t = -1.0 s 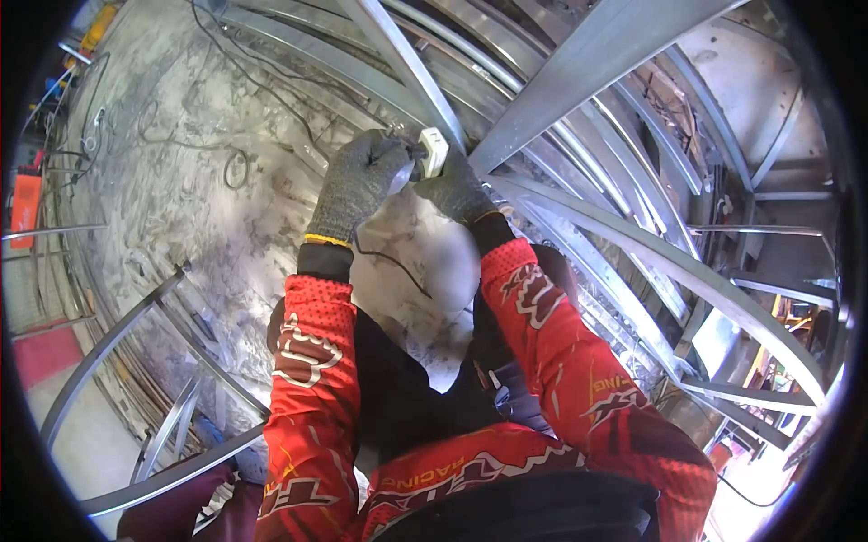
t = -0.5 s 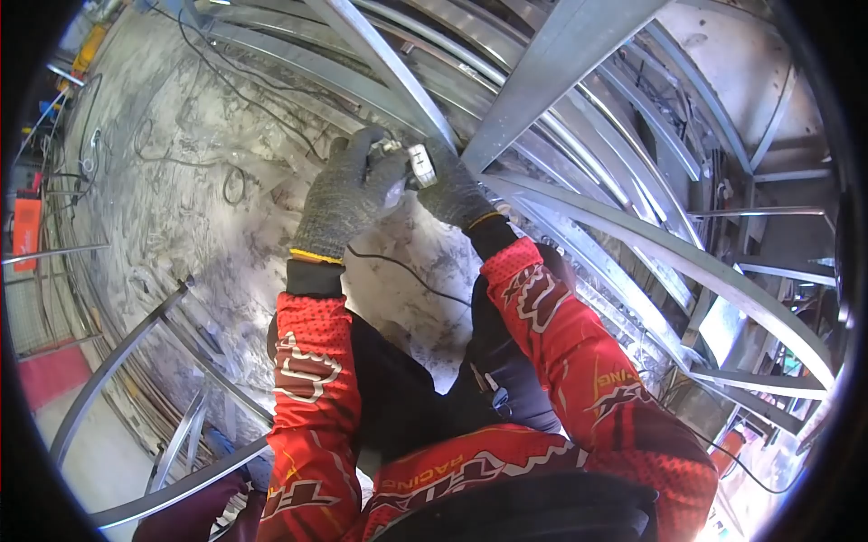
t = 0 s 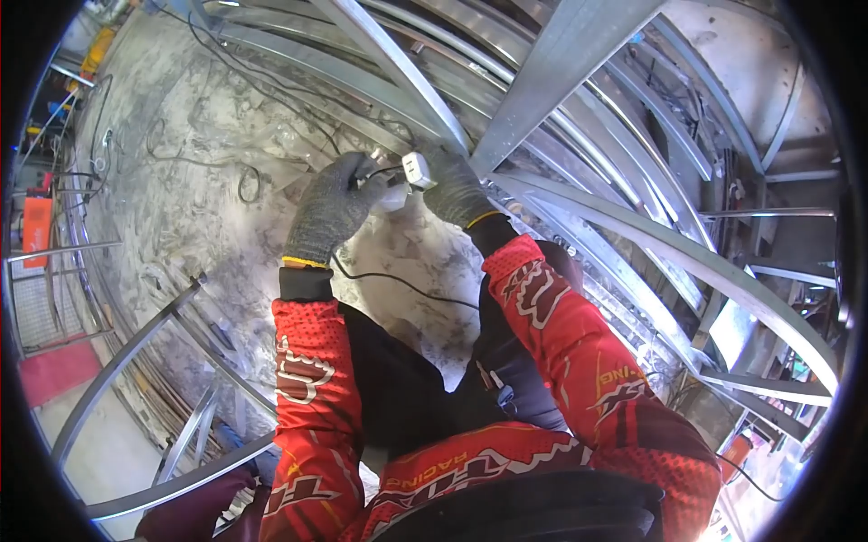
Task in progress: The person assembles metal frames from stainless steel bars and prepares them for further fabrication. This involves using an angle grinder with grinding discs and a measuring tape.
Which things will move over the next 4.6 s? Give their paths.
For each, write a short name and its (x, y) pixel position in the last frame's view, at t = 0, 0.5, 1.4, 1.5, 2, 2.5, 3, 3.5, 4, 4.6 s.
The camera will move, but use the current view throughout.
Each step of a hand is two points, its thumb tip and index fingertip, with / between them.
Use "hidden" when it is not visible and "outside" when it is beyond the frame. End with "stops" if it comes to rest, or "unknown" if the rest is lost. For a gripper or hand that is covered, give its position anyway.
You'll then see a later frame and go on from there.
white extension socket block: (418, 171) (416, 166) (459, 149) (454, 151) (455, 146) (414, 175) (425, 159) (435, 157) (434, 162) (447, 148)
black power plug with cord: (372, 164) (392, 173) (347, 170) (308, 146) (203, 170) (380, 175) (393, 176) (415, 175) (414, 179) (420, 169)
left hand: (378, 173)/(370, 170) (397, 178)/(388, 174) (346, 168)/(346, 165) (322, 155)/(321, 151) (218, 169)/(214, 165) (382, 180)/(370, 169) (379, 187)/(371, 178) (407, 175)/(403, 166) (410, 174)/(406, 168) (398, 153)/(391, 143)
right hand: (422, 183)/(417, 154) (399, 206)/(418, 145) (428, 182)/(427, 153) (425, 183)/(428, 154) (429, 169)/(433, 138) (406, 185)/(410, 155) (406, 180)/(411, 156) (411, 192)/(408, 157) (416, 202)/(414, 166) (420, 191)/(417, 150)

